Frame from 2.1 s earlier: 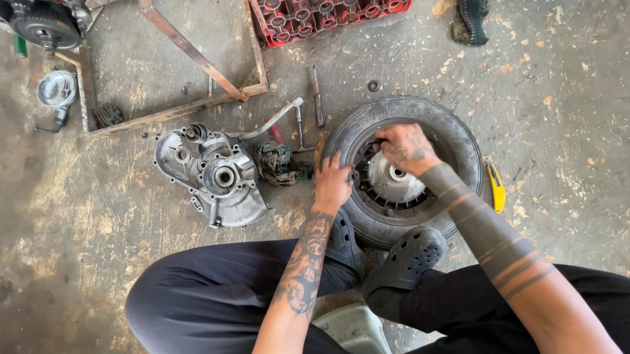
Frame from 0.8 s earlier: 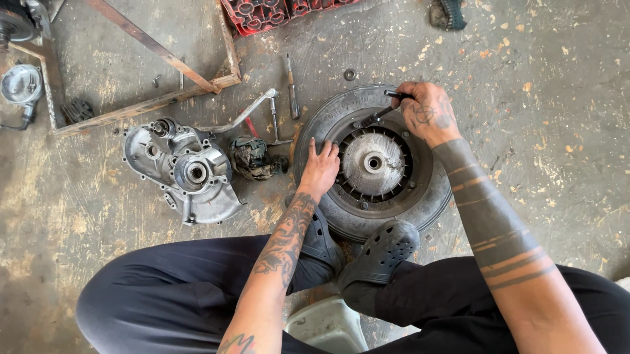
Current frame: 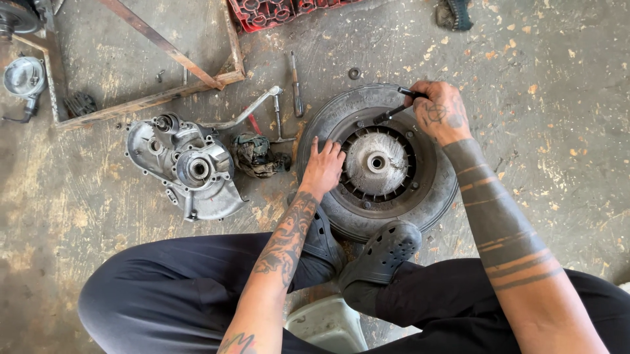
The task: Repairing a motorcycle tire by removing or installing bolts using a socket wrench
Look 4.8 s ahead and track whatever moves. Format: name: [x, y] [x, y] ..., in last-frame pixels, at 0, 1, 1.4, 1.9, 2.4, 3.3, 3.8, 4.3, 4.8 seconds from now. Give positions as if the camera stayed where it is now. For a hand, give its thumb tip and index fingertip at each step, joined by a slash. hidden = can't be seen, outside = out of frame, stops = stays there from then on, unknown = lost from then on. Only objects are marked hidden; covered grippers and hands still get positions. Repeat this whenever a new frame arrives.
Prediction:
black T-handle socket wrench: [398, 109] [400, 111] [403, 109] [459, 96] [516, 138] [500, 104] [492, 109] [493, 108] [497, 111]
small dark nut with washer: hidden hidden hidden hidden hidden hidden hidden [340, 159] [321, 114]
left hand: [335, 170]/[337, 157] [335, 164]/[335, 159] [332, 165]/[331, 159] [319, 143]/[318, 133] [319, 126]/[322, 118] [343, 160]/[342, 158] [335, 173]/[340, 170] [337, 171]/[338, 170] [326, 120]/[320, 113]
right hand: [422, 105]/[409, 96] [425, 107]/[412, 99] [430, 102]/[417, 94] [488, 95]/[475, 94] [511, 167]/[506, 160] [518, 118]/[517, 107] [512, 123]/[510, 111] [511, 123]/[510, 112] [512, 125]/[513, 116]

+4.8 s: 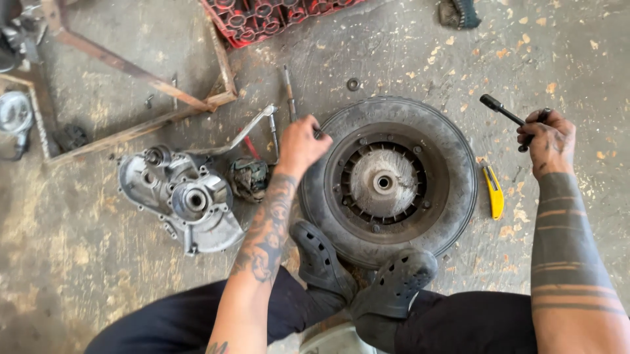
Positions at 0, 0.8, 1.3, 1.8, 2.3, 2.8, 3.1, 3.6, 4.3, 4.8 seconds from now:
black T-handle socket wrench: [511, 115] [522, 107] [542, 108] [456, 212] [446, 218] [440, 222] [440, 227] [444, 225] [445, 226] [454, 232]
small dark nut with washer: [318, 133] [321, 114] stops
left hand: [325, 138]/[317, 130] [309, 106]/[310, 87] [291, 116]/[302, 96] [383, 207]/[391, 194] [388, 200]/[402, 191] [430, 226]/[441, 220] [434, 227]/[443, 228] [437, 227]/[442, 224] [439, 228]/[446, 223] [442, 233]/[448, 230]
right hand: [529, 129]/[530, 120] [549, 122]/[546, 110] [603, 119]/[589, 110] [477, 220]/[474, 203] [459, 230]/[460, 214] [447, 225]/[450, 219] [455, 229]/[428, 223] [472, 225]/[489, 203] [459, 243]/[436, 234] [474, 230]/[444, 228]

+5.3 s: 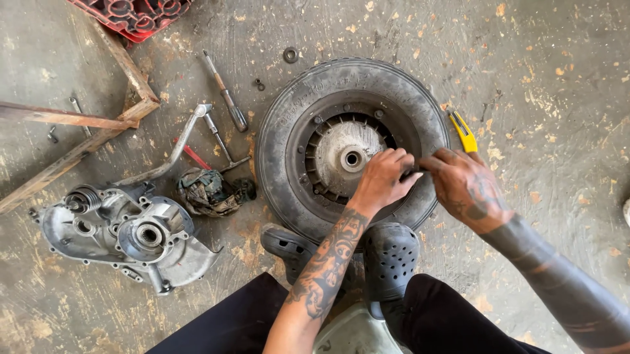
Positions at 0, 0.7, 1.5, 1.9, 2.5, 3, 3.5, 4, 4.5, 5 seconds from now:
black T-handle socket wrench: [415, 170] [418, 167] [423, 170] [425, 164] [419, 168] [439, 159] [470, 129] [465, 132] [510, 158] [398, 89]
short dark bolt: hidden hidden hidden hidden hidden hidden hidden [391, 154] [246, 92] [241, 99]
left hand: [417, 174]/[408, 169] [412, 176]/[416, 168] [415, 177]/[408, 165] [412, 176]/[417, 166] [394, 185]/[404, 160] [399, 179]/[403, 168] [402, 176]/[402, 163] [392, 158]/[393, 155] [246, 102]/[250, 90] [281, 100]/[271, 81]
right hand: [433, 169]/[423, 167] [433, 177]/[414, 182] [437, 165]/[461, 168] [444, 179]/[415, 183] [416, 185]/[423, 177] [445, 173]/[445, 167] [469, 164]/[475, 154] [487, 162]/[494, 156] [540, 175]/[545, 170] [430, 128]/[431, 120]

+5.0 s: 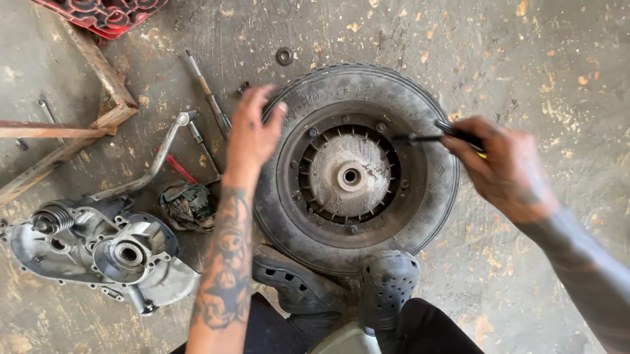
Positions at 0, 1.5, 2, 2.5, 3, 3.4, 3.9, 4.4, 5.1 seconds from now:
black T-handle socket wrench: [428, 139] [309, 174] [332, 145] [407, 192] [549, 225] [577, 288] stops
short dark bolt: hidden [312, 181] [312, 181] [328, 168] [331, 189] [398, 224] [475, 240] [467, 247] [479, 267]
left hand: [286, 106]/[275, 84] [268, 135]/[267, 117] [321, 165]/[337, 142] [326, 167]/[337, 160] [324, 187]/[327, 159] [375, 220]/[378, 189] [430, 224]/[434, 195] [426, 225]/[431, 191] [421, 221]/[420, 209]
right hand: [450, 144]/[451, 134] [363, 139]/[355, 130] [393, 101]/[392, 94] [500, 130]/[496, 119] [552, 193]/[550, 189] [497, 225]/[535, 207] [426, 208]/[424, 202] [429, 211]/[424, 210] [443, 223]/[444, 213]

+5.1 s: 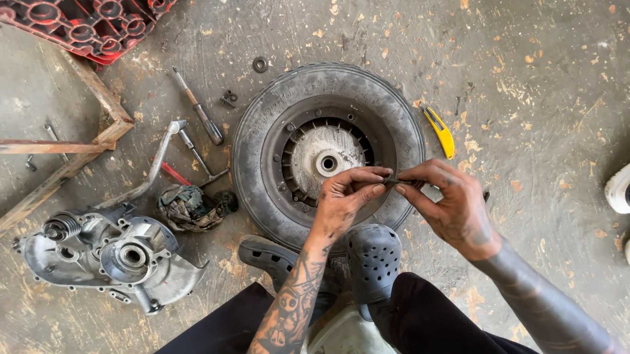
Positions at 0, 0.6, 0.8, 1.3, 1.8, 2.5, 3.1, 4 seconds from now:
short dark bolt: [391, 181] [385, 184] [387, 187] [378, 183] [300, 162] [359, 181] [371, 182] [246, 117]
left hand: [383, 189]/[381, 179] [386, 194]/[378, 167] [390, 200]/[382, 173] [383, 189]/[379, 178] [295, 168]/[298, 160] [345, 187]/[353, 178] [362, 189]/[369, 170] [256, 125]/[251, 116]
right hand: [400, 186]/[400, 178] [404, 199]/[399, 190] [405, 195]/[391, 179] [416, 197]/[414, 184] [384, 174]/[386, 167] [375, 186]/[369, 175] [383, 189]/[377, 179] [457, 163]/[449, 148]

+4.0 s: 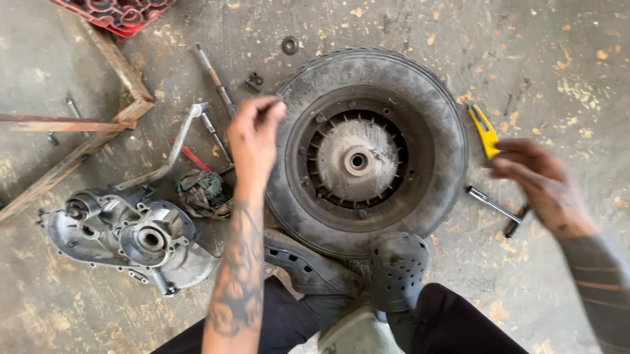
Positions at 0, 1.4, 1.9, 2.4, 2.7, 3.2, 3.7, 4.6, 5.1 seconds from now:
black T-handle socket wrench: [495, 206] [423, 283] [353, 292] [363, 312] [356, 311] [352, 293] [350, 308] [370, 300] [361, 323]
short dark bolt: [276, 102] [259, 92] stops
left hand: [285, 109]/[279, 99] [333, 214]/[338, 192] [367, 230]/[375, 217] [372, 228]/[375, 221] [371, 225]/[376, 220] [369, 224]/[368, 218] [366, 227]/[369, 216] [361, 221]/[371, 213] [365, 234]/[373, 216]
right hand: [502, 165]/[495, 146] [438, 220]/[433, 216] [376, 232]/[381, 222] [388, 227]/[369, 224] [388, 244]/[372, 246] [381, 245]/[379, 247] [378, 259]/[362, 256] [368, 272]/[355, 268] [342, 275]/[349, 257]

